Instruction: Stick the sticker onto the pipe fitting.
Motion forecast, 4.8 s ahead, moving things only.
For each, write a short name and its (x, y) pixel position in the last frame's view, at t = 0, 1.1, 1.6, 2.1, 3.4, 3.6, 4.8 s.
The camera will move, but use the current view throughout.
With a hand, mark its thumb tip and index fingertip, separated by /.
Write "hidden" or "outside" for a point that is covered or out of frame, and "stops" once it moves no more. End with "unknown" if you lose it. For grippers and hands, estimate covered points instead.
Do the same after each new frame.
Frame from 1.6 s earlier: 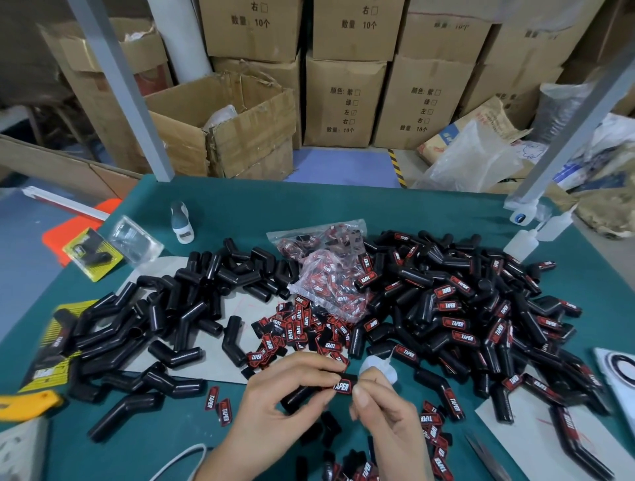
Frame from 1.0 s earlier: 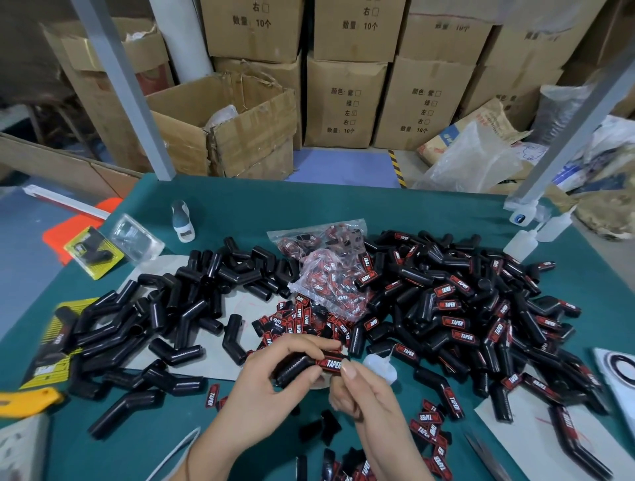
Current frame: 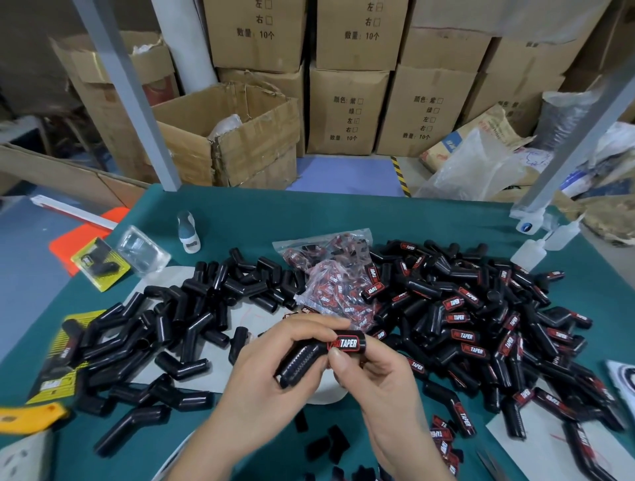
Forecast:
black angled pipe fitting with red label: (317, 346) (318, 345) (331, 344) (324, 340) (307, 348) (307, 343) (312, 339)
left hand: (325, 351)/(334, 332) (326, 351)/(319, 337) (328, 351)/(328, 345) (323, 346)/(328, 337) (310, 353)/(318, 342) (309, 347)/(319, 338) (310, 343)/(319, 337)
right hand: (328, 356)/(319, 361) (327, 354)/(313, 334) (345, 347)/(318, 340) (352, 344)/(349, 390) (358, 335)/(342, 391) (357, 336)/(349, 396) (352, 341)/(350, 398)

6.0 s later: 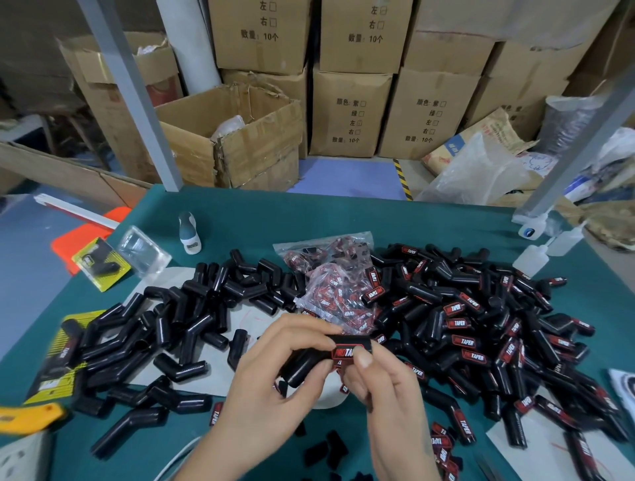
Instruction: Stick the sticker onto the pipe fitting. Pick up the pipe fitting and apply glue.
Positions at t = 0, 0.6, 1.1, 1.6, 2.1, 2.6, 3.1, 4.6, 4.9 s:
black angled pipe fitting with red label: (322, 350) (318, 349) (311, 349) (310, 345) (485, 324) hidden hidden hidden hidden
small red TAPER sticker: hidden hidden hidden hidden hidden hidden hidden (325, 351) (322, 450)
left hand: (325, 356)/(331, 341) (322, 354)/(333, 336) (324, 351)/(333, 341) (321, 358)/(330, 346) (296, 331)/(312, 308) (209, 327)/(211, 293) (244, 305)/(249, 279) (312, 342)/(327, 322) (310, 346)/(325, 327)
right hand: (354, 348)/(324, 348) (334, 361)/(318, 352) (338, 347)/(326, 379) (343, 364)/(338, 408) (525, 320)/(535, 319) (487, 341)/(482, 325) (418, 418)/(399, 409) (334, 358)/(333, 347) (320, 428)/(319, 421)

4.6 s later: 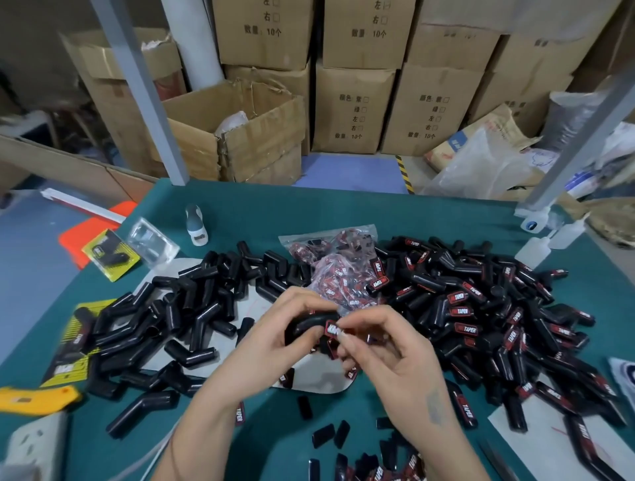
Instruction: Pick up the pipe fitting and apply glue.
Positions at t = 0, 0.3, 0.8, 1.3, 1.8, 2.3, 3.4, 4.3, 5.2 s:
plain black angled pipe fitting: (308, 321) (309, 321) (312, 314) (311, 304) (320, 309) (315, 311) (312, 304) (314, 346) (318, 359)
small red TAPER sticker: (334, 330) (329, 431) (337, 426) stops
white squeeze glue bottle: (392, 377) (392, 377) (390, 376) (400, 361) (413, 329) (432, 295) (418, 307) (432, 346) (434, 370)
left hand: (320, 326)/(334, 307) (318, 331)/(332, 312) (316, 324)/(324, 304) (311, 310)/(324, 282) (326, 318)/(326, 277) (334, 328)/(321, 279) (326, 313)/(319, 265) (326, 365)/(320, 309) (336, 377)/(322, 322)
right hand: (343, 338)/(342, 327) (327, 410)/(325, 404) (377, 387)/(407, 347) (389, 365)/(384, 338) (408, 338)/(401, 317) (430, 296)/(416, 283) (433, 306)/(415, 294) (421, 355)/(422, 331) (411, 380)/(428, 363)

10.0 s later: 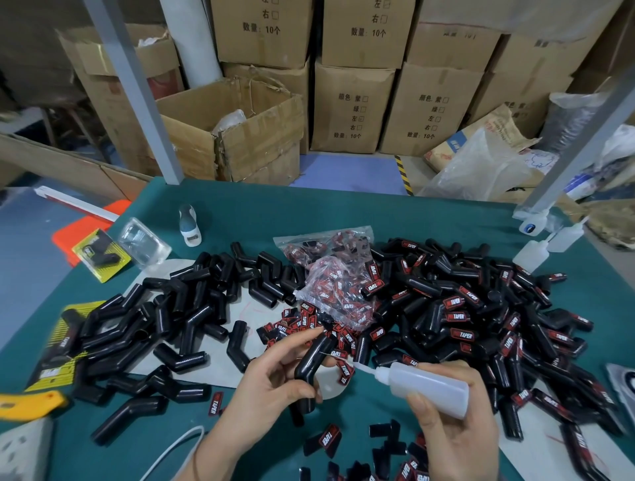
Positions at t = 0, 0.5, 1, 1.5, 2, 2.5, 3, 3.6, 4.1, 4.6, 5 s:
white squeeze glue bottle: (428, 389) (427, 390) (423, 393) (421, 394) (425, 393) (418, 395) stops
left hand: (323, 387)/(312, 329) (326, 387)/(312, 332) (315, 388)/(311, 331) (321, 384)/(312, 330) (315, 389)/(312, 331) (312, 388)/(310, 330) (308, 390)/(310, 331) (321, 388)/(310, 330) (320, 386)/(311, 330) (320, 382)/(309, 328) (314, 384)/(313, 327)
right hand: (409, 395)/(418, 368) (409, 396)/(419, 369) (405, 400)/(413, 372) (402, 401)/(411, 372) (406, 404)/(415, 375) (402, 399)/(410, 372) (402, 400)/(410, 373) (399, 401)/(407, 373) (399, 404)/(407, 375) (402, 403)/(411, 375) (398, 404)/(411, 379)

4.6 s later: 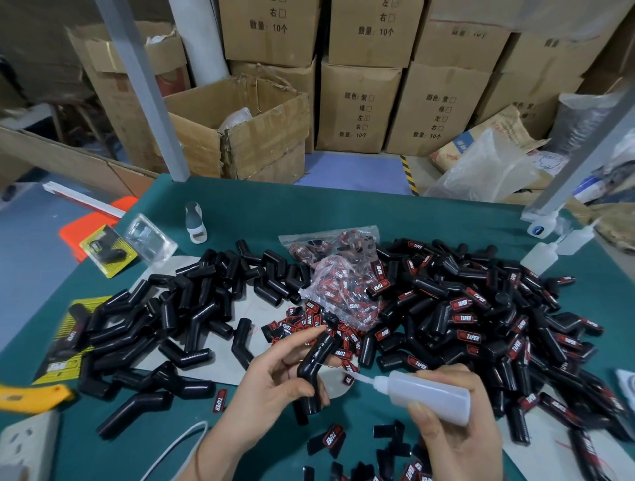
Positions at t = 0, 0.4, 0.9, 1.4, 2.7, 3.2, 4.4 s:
left hand: (326, 381)/(315, 327) (320, 383)/(319, 326) (311, 387)/(320, 327) (313, 387)/(321, 327) (310, 388)/(320, 329) (311, 394)/(320, 330) (310, 401)/(322, 331)
right hand: (409, 404)/(418, 377) (405, 405)/(419, 380) (413, 397)/(427, 371) (415, 397)/(431, 374) (415, 399)/(429, 376) (415, 402)/(427, 375) (416, 408)/(424, 378)

